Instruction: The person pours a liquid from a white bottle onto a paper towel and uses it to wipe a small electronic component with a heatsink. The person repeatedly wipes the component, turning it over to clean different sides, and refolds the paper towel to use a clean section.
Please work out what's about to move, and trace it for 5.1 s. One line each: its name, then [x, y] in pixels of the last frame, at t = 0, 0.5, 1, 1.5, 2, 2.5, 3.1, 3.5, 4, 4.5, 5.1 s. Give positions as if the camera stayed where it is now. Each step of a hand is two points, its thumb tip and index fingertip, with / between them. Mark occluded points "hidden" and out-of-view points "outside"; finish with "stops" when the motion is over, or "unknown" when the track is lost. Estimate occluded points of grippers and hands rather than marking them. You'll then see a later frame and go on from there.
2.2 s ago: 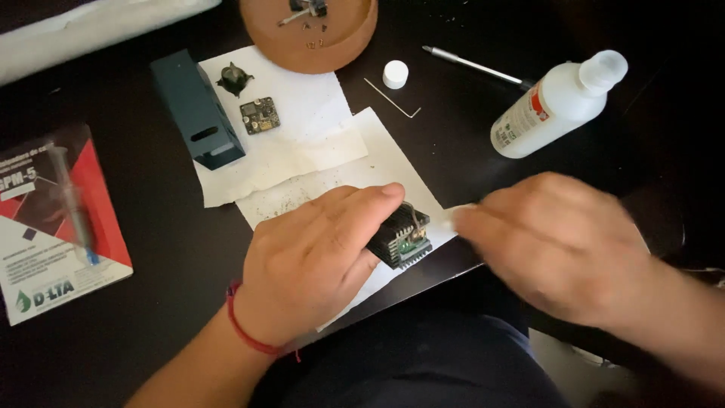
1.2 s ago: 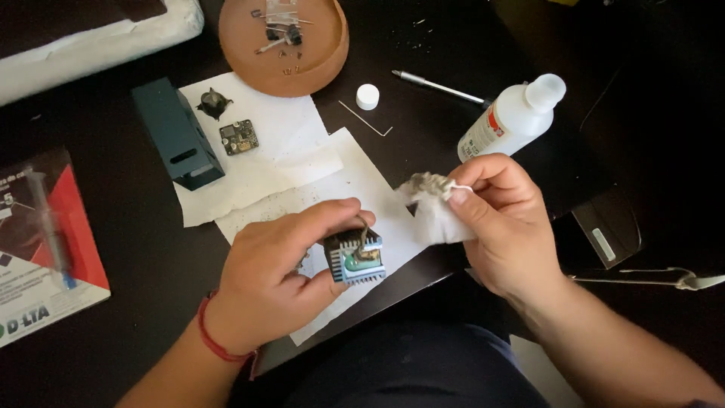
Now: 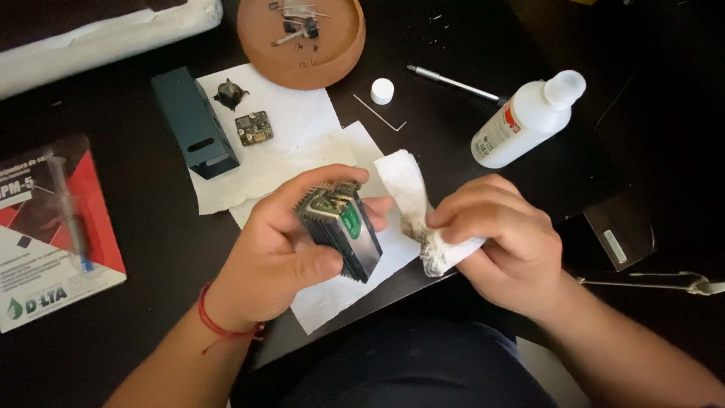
finned heatsink module with green circuit board: [340, 230] [323, 244] [345, 238] [360, 241] [352, 264] [345, 250] [367, 257] [363, 237] [375, 228] [368, 218] [356, 214]
crumpled, stained white paper towel: [421, 218] [413, 216] [403, 220] [393, 205] [403, 255] [422, 251] [453, 245] [456, 231] [422, 228] [412, 219] [397, 255]
left hand: [343, 261]/[364, 180] [313, 269]/[358, 190] [344, 274]/[375, 194] [367, 278]/[383, 197] [342, 299]/[394, 221] [338, 282]/[383, 211] [356, 287]/[403, 221] [346, 244]/[395, 197] [386, 261]/[386, 207] [379, 241]/[382, 194] [363, 243]/[368, 186]
right hand: [443, 241]/[448, 240] [441, 246]/[442, 251] [423, 247]/[429, 246] [425, 259]/[399, 188] [426, 224]/[368, 177] [430, 286]/[379, 240] [454, 266]/[429, 224] [445, 243]/[454, 244] [410, 229]/[422, 233] [397, 221]/[422, 239] [388, 262]/[407, 272]

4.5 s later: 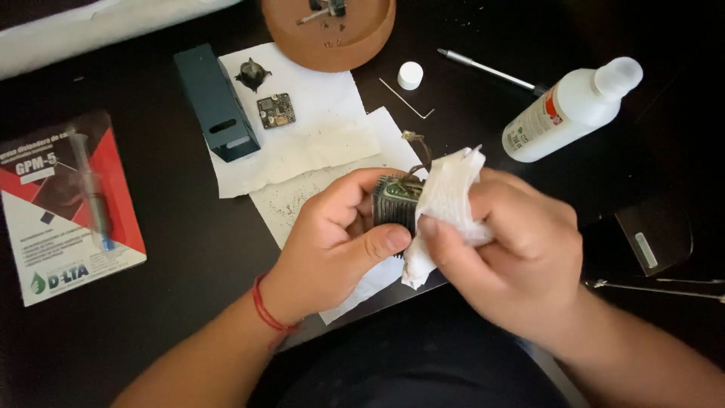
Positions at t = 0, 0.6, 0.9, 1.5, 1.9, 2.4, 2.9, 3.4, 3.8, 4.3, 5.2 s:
finned heatsink module with green circuit board: [397, 210] [386, 206] [403, 223] [402, 222] [412, 220] [415, 223] [418, 220] [417, 230] [411, 242] [413, 240] [410, 226]
crumpled, stained white paper towel: [445, 213] [424, 250] [510, 216] [434, 239] [497, 199] [466, 213] [459, 212] [506, 218] [509, 227] [458, 256] [451, 237]
left hand: [408, 236]/[411, 186] [393, 237]/[399, 176] [416, 244]/[413, 196] [399, 226]/[412, 194] [369, 202]/[410, 198] [381, 201]/[412, 199] [408, 205]/[419, 200] [381, 211]/[417, 205] [390, 224]/[420, 214] [389, 235]/[412, 218] [388, 210]/[414, 206]
right hand: [429, 215]/[455, 235] [413, 257]/[433, 268] [493, 223]/[498, 236] [442, 268]/[438, 241] [491, 221]/[490, 209] [458, 219]/[451, 223] [452, 220]/[443, 216] [492, 235]/[488, 218] [506, 246]/[493, 231] [460, 277]/[456, 262] [461, 250]/[446, 244]

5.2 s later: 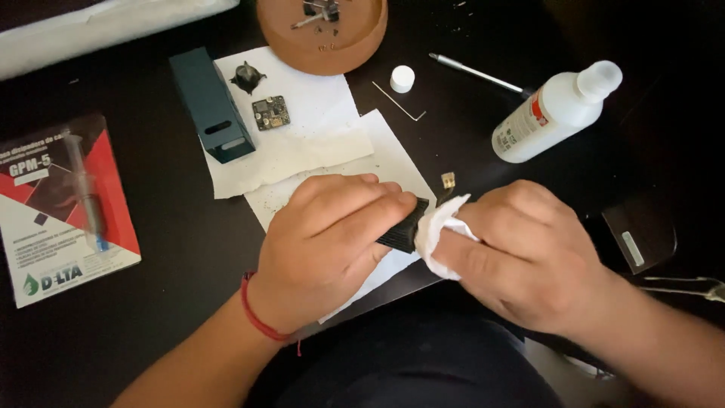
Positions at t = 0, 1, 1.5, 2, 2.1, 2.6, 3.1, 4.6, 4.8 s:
finned heatsink module with green circuit board: [403, 226] [401, 238] [403, 231] [380, 247] [379, 253] [375, 232] [374, 242] [382, 247] [383, 250]
crumpled, stained white paper towel: [442, 236] [525, 224] [428, 333] [383, 336] [388, 352] [455, 235] [440, 215] [431, 241] [439, 244]
left hand: [382, 211]/[406, 205] [388, 247]/[413, 207] [385, 238]/[416, 202] [400, 275]/[411, 242] [399, 292]/[413, 256] [399, 257]/[410, 222] [402, 283]/[408, 212] [399, 277]/[377, 230] [394, 286]/[389, 233]
right hand: [452, 249]/[438, 242] [543, 250]/[474, 181] [424, 328]/[428, 321] [410, 319]/[403, 334] [404, 344]/[417, 344] [455, 249]/[451, 227] [427, 245]/[439, 219] [425, 238]/[417, 229] [421, 228]/[419, 220]

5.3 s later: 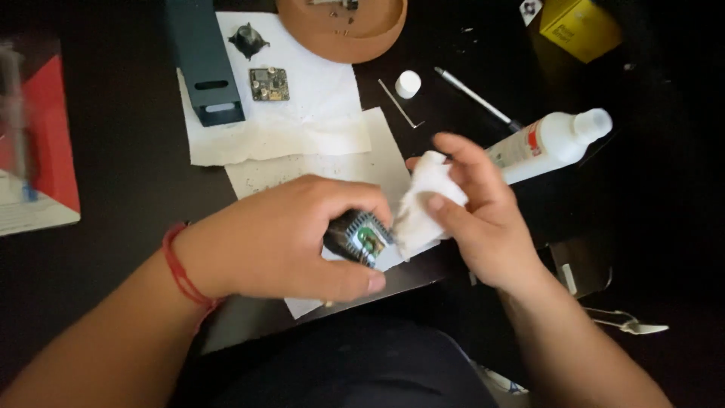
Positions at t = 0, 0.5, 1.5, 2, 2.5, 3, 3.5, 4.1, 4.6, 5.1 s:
finned heatsink module with green circuit board: [358, 237] [333, 211] [327, 194] [330, 193] [347, 207] [319, 178] [340, 199] [327, 185] [364, 250] [373, 259]
crumpled, stained white paper towel: [427, 204] [389, 210] [423, 220] [399, 175] [420, 191] [472, 215] [462, 195] [430, 186] [427, 227] [445, 245]
left hand: [377, 284]/[385, 246] [355, 253]/[357, 217] [342, 231]/[373, 239] [360, 235]/[373, 234] [381, 241]/[414, 204] [353, 212]/[371, 172] [372, 227]/[411, 227] [359, 213]/[389, 214] [394, 285]/[395, 250] [400, 287]/[374, 257]
right hand: [429, 199]/[437, 141] [425, 219]/[413, 211] [431, 189]/[410, 181] [405, 224]/[421, 195] [457, 193]/[443, 194] [540, 164]/[542, 175] [505, 152]/[489, 175] [491, 147]/[483, 135] [408, 227]/[402, 220] [422, 249]/[424, 204]

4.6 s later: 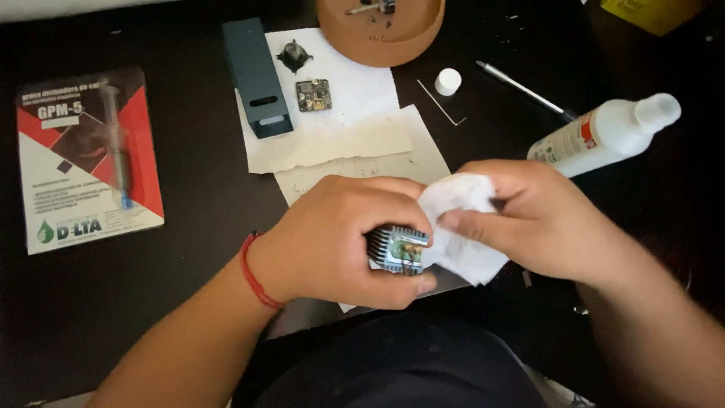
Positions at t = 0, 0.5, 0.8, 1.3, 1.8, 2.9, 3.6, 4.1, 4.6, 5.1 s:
finned heatsink module with green circuit board: [397, 249] [408, 257] [410, 259] [407, 268] [409, 260] [409, 259] [408, 258] [406, 251] [402, 249] [393, 244]
crumpled, stained white paper towel: [462, 227] [476, 244] [471, 257] [439, 279] [447, 273] [454, 256] [450, 236] [458, 247] [461, 240] [474, 231]
left hand: [426, 283]/[427, 249] [435, 285]/[410, 255] [432, 295]/[408, 263] [429, 306]/[387, 287] [431, 286]/[380, 277] [435, 282]/[393, 268] [428, 277]/[400, 251] [430, 274]/[406, 256] [428, 269]/[404, 247] [424, 274]/[420, 239]
right hand: [443, 227]/[437, 220] [454, 248]/[453, 205] [447, 260]/[437, 241] [435, 265]/[421, 264] [432, 259]/[426, 254] [448, 257]/[424, 238] [425, 241]/[414, 219] [441, 242]/[425, 223] [433, 240]/[428, 215] [475, 200]/[483, 178]

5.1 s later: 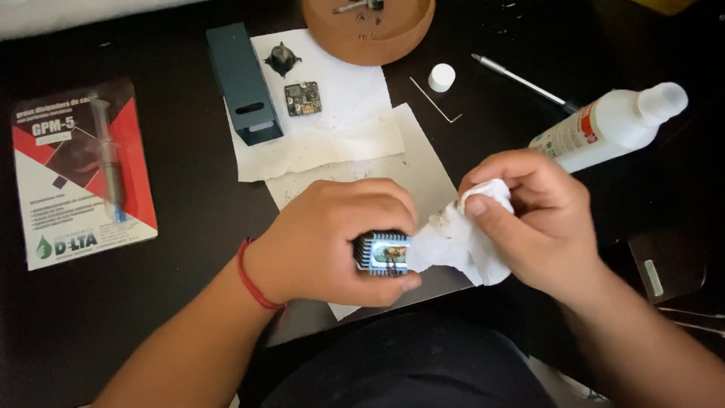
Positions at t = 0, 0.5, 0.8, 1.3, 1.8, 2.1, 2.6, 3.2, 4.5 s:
finned heatsink module with green circuit board: [382, 253] [384, 244] [375, 234] [385, 263] [380, 270] [373, 271] [352, 203] [387, 286] [372, 212]
crumpled, stained white paper towel: [467, 236] [445, 230] [427, 220] [438, 229] [441, 236] [448, 236] [442, 200] [466, 188] [430, 232]
small metal hex key: [434, 102] [434, 102] [434, 102] [434, 102] [424, 97] [459, 120] [463, 205] hidden [469, 211]
left hand: [414, 284]/[409, 247] [420, 276]/[446, 235] [418, 264]/[435, 232] [417, 296]/[436, 249] [418, 309]/[437, 252] [416, 310]/[437, 249] [390, 214]/[424, 157] [429, 325]/[455, 273] [414, 232]/[421, 202]
right hand: [467, 204]/[475, 181] [448, 185]/[457, 182] [456, 227]/[434, 204] [438, 114]/[455, 126] [450, 112]/[455, 110] [477, 150]/[481, 137] [497, 225]/[484, 201] [464, 236]/[544, 163] [486, 219]/[468, 191]

